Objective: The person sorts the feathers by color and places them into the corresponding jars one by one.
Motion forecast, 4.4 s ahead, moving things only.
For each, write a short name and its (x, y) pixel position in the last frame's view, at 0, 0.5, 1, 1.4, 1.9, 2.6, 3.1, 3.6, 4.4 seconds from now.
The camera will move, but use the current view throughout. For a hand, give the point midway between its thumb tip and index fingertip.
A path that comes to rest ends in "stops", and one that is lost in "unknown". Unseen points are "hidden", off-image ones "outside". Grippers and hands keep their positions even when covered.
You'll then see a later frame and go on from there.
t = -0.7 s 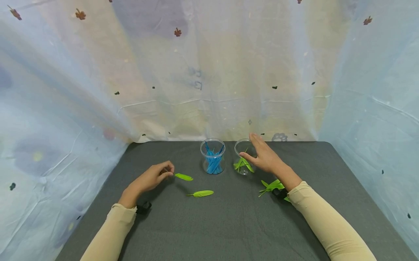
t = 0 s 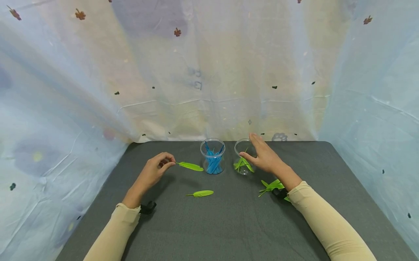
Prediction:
green feather: (190, 166) (196, 160) (203, 152) (211, 147) (220, 141) (230, 143) (236, 146) (240, 148) hidden
left hand: (172, 165) (177, 156) (184, 146) (190, 140) (199, 137) (213, 137) (221, 139) (227, 142) (234, 146)

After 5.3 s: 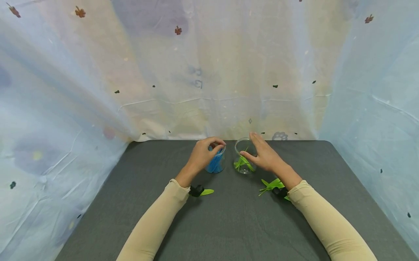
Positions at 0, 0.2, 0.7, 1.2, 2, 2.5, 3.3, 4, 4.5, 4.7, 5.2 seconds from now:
green feather: (206, 192) (206, 192) (206, 192) (206, 192) (206, 192) (203, 193) (203, 190) (204, 176) (205, 174) (206, 171) (209, 161)
left hand: (222, 146) (218, 147) (206, 157) (196, 170) (189, 191) (187, 195) (187, 195) (188, 184) (188, 175) (188, 170) (189, 160)

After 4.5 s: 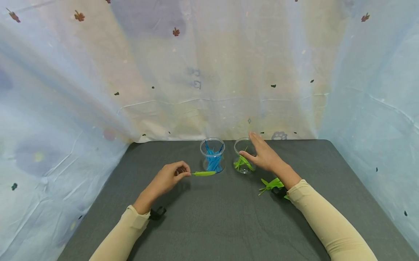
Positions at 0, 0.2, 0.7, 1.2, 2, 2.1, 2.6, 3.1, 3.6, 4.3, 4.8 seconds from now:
green feather: (204, 173) (205, 171) (207, 161) (212, 151) (226, 143) (228, 143) (235, 144) (241, 145) (245, 147) hidden hidden
left hand: (187, 175) (187, 170) (189, 160) (195, 150) (209, 142) (211, 142) (220, 141) (228, 142) (232, 143) (234, 142) (231, 144)

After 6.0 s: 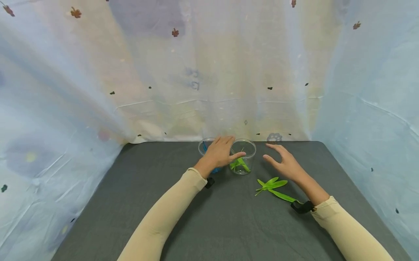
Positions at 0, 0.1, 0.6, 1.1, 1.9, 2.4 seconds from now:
green feather: (277, 184) (277, 184) (277, 184) (277, 184) (268, 185) (274, 171)
right hand: (263, 151) (264, 155) (263, 180) (257, 191) (255, 191) (260, 172)

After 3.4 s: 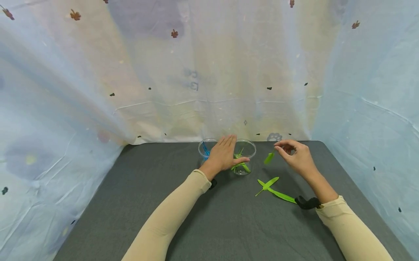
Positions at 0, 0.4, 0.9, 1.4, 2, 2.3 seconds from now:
green feather: (269, 158) (268, 144) (261, 140) (253, 145) hidden hidden
right hand: (274, 148) (277, 137) (269, 134) (258, 139) (257, 143) (262, 151)

